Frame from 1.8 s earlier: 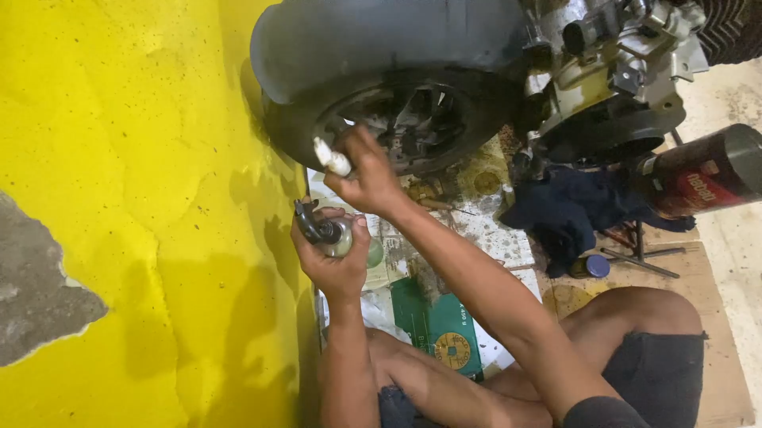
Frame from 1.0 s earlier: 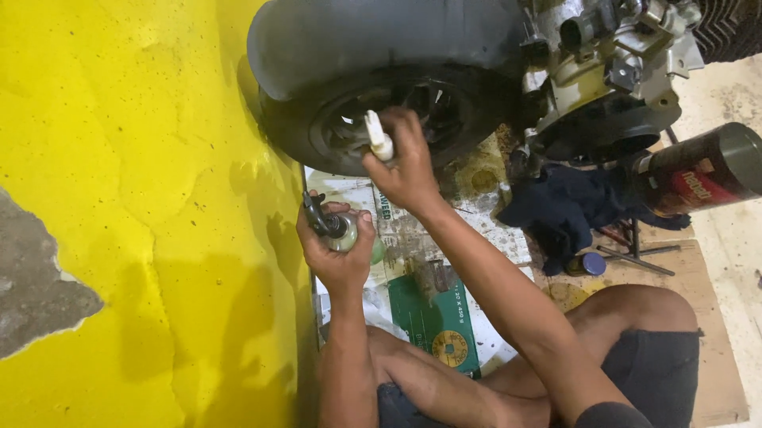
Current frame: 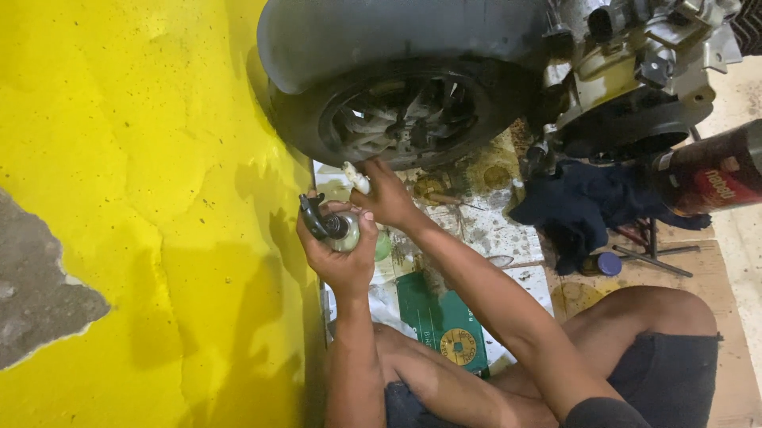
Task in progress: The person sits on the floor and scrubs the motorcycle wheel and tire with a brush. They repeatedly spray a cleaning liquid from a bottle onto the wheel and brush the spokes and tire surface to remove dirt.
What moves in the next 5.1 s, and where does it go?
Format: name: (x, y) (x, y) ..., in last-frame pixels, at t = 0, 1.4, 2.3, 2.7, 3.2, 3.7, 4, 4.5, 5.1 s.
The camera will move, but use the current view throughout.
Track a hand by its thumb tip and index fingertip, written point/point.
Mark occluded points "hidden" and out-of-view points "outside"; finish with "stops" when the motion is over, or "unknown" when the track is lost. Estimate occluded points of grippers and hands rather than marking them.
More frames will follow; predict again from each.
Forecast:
green spray bottle with black trigger: (344, 229) (355, 228) (353, 226) (352, 227) (356, 226) (356, 227) (358, 226) (361, 225) (354, 228)
spray bottle with white nozzle: (361, 183) (418, 185) (393, 182) (426, 182) (466, 170) (478, 162) (482, 152) (472, 154) (446, 179)
left hand: (368, 214)/(313, 196) (380, 212)/(327, 190) (376, 210)/(323, 189) (378, 213)/(324, 190) (379, 212)/(325, 189) (381, 213)/(329, 189) (381, 212)/(329, 189) (383, 210)/(332, 187) (377, 212)/(323, 191)
right hand: (349, 197)/(357, 174) (407, 195)/(417, 173) (385, 189)/(393, 172) (409, 191)/(421, 175) (450, 179)/(465, 168) (466, 158)/(478, 136) (471, 152)/(485, 124) (464, 161)/(482, 137) (434, 187)/(451, 168)

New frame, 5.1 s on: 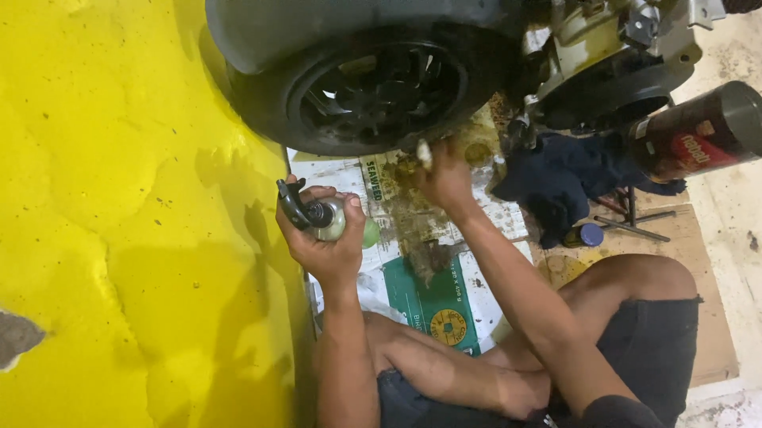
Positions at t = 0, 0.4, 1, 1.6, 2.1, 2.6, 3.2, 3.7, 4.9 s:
green spray bottle with black trigger: (331, 218) (322, 220) (311, 223) (313, 226) (313, 226) (314, 226) (317, 224) (322, 223) (373, 209)
spray bottle with white nozzle: (426, 159) (381, 168) (352, 155) (329, 157) (350, 161) (395, 173) (386, 167) (429, 156) (534, 157)
worn paintbrush with pale handle: (444, 253) (444, 253) (444, 253) (444, 253) (444, 253) (444, 253) (444, 253) (444, 253) (467, 247)
left hand: (355, 199)/(294, 180) (344, 201)/(283, 183) (333, 200)/(265, 188) (329, 202)/(264, 193) (331, 203)/(270, 193) (338, 201)/(271, 191) (338, 200)/(274, 188) (347, 200)/(283, 185) (398, 203)/(361, 159)
right hand: (414, 169)/(431, 147) (375, 174)/(386, 159) (333, 166)/(339, 153) (313, 162)/(315, 150) (335, 167)/(343, 155) (381, 166)/(389, 168) (382, 175)/(392, 156) (419, 167)/(431, 143) (474, 264)/(470, 233)

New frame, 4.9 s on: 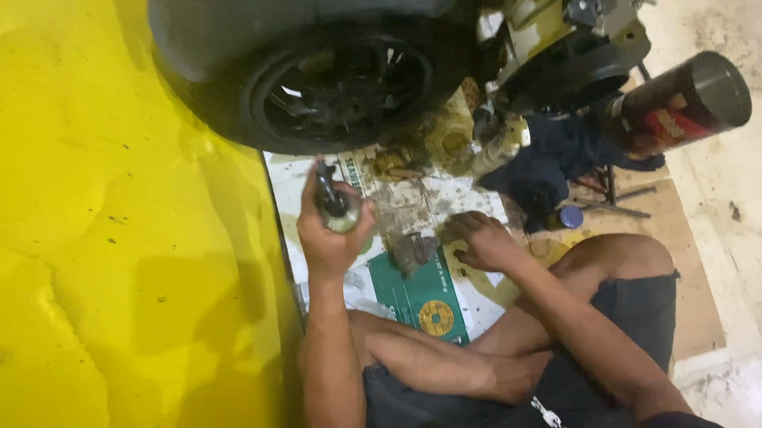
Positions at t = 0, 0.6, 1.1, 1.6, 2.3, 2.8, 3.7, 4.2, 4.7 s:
green spray bottle with black trigger: (341, 210) (372, 215) (377, 217) (380, 220) (378, 215) stops
worn paintbrush with pale handle: (433, 244) (449, 169) (458, 178) (451, 192) (448, 203) (448, 204) (456, 183) (458, 188) (454, 192)
left hand: (366, 202)/(324, 160) (403, 227)/(391, 201) (412, 231)/(397, 204) (412, 236)/(403, 213) (411, 233)/(404, 203) (409, 237)/(404, 212) (401, 236)/(402, 202) (401, 235)/(398, 201) (402, 234)/(400, 196)
right hand: (456, 256)/(451, 225) (452, 180)/(457, 166) (457, 182)/(460, 172) (450, 203)/(449, 188) (451, 211)/(441, 207) (450, 210)/(439, 204) (461, 192)/(462, 176) (460, 195)/(457, 180) (463, 201)/(461, 184)

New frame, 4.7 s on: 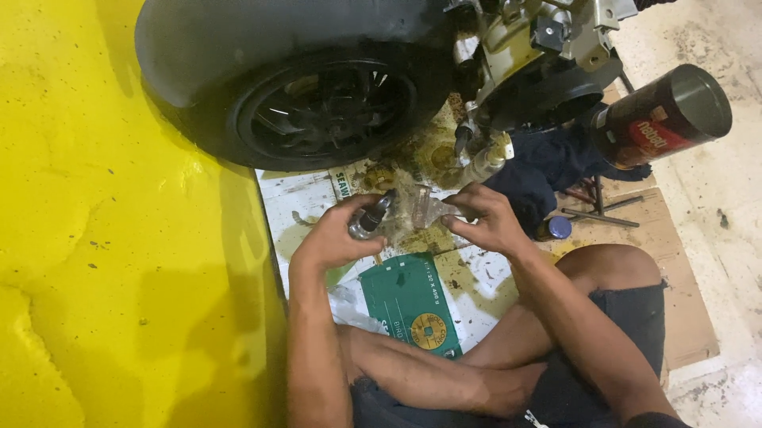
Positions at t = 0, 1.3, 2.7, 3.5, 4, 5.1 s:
green spray bottle with black trigger: (361, 229) (363, 233) (377, 235) (364, 227) stops
worn paintbrush with pale handle: (430, 208) (433, 225) (439, 218) (437, 223) (441, 218) (441, 209)
left hand: (385, 248)/(383, 210) (386, 255)/(389, 221) (406, 257)/(402, 221) (393, 242)/(387, 213) (395, 260)/(393, 232) (396, 251)/(394, 205)
right hand: (446, 214)/(443, 197) (442, 226)/(432, 224) (447, 224)/(446, 231) (448, 230)/(450, 238) (455, 229)/(425, 224) (449, 219)/(448, 230)

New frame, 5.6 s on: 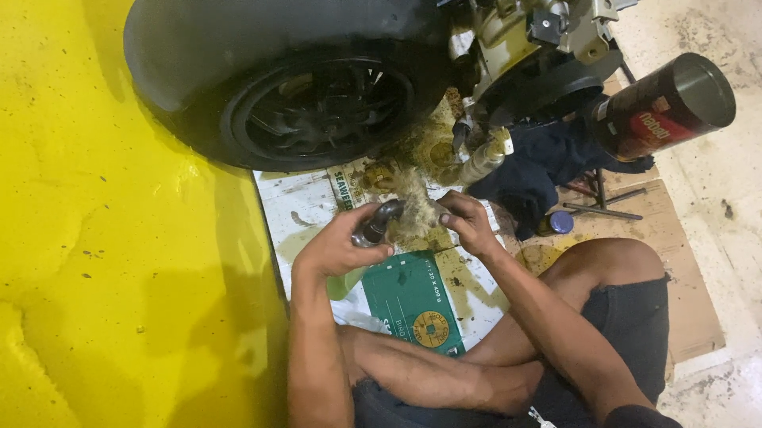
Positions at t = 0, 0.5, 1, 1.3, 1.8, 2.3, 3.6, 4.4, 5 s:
green spray bottle with black trigger: (366, 237) (368, 237) (367, 235) (368, 233) (311, 211) (313, 207) (273, 222) (284, 220) (292, 219)
worn paintbrush with pale handle: (430, 209) (432, 214) (431, 221) (431, 223) (420, 145) (401, 100) (332, 110) (407, 135) (399, 122)
left hand: (389, 258)/(392, 232) (393, 259)/(396, 221) (392, 257)/(394, 219) (390, 255)/(393, 222) (332, 194)/(307, 177) (334, 193)/(315, 182) (265, 192)/(236, 189) (285, 191)/(252, 186) (299, 187)/(264, 178)
right hand: (440, 217)/(434, 208) (439, 219)/(431, 212) (439, 222)/(434, 218) (443, 230)/(432, 232) (429, 201)/(441, 158) (390, 108)/(401, 92) (304, 120)/(311, 112) (401, 134)/(400, 137) (390, 141)/(396, 123)

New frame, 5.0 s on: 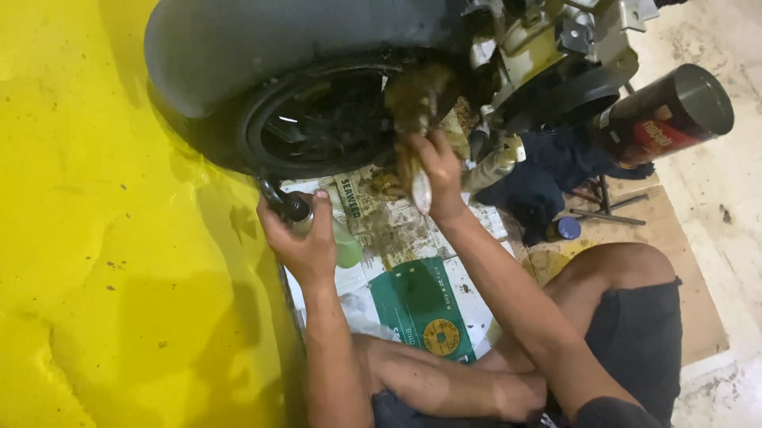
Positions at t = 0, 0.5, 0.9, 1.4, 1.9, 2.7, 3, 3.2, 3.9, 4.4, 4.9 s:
green spray bottle with black trigger: (314, 226) (316, 225) (316, 220) (322, 220) (330, 219) (330, 218) (335, 220) (333, 223) (368, 234) (362, 222) (395, 256)
worn paintbrush with pale handle: (418, 128) (433, 143) (420, 163) (451, 147) (452, 139) (464, 63) (350, 96) (479, 73) (201, 101) (174, 107) (336, 135)
left hand: (322, 193)/(286, 185) (324, 195)/(291, 187) (329, 193)/(290, 182) (337, 193)/(299, 182) (350, 194)/(310, 183) (352, 201)/(314, 186) (354, 198)/(314, 184) (351, 201)/(314, 188) (388, 220)/(365, 201) (393, 216)/(360, 196) (413, 273)/(404, 265)
right hand: (408, 147)/(414, 129) (423, 149)/(427, 142) (414, 179)/(410, 164) (434, 159)/(441, 141) (433, 161)/(434, 156) (453, 84)/(460, 61) (342, 131)/(346, 106) (443, 86)/(457, 70) (199, 127)/(174, 100) (180, 130)/(175, 109) (328, 135)/(320, 116)

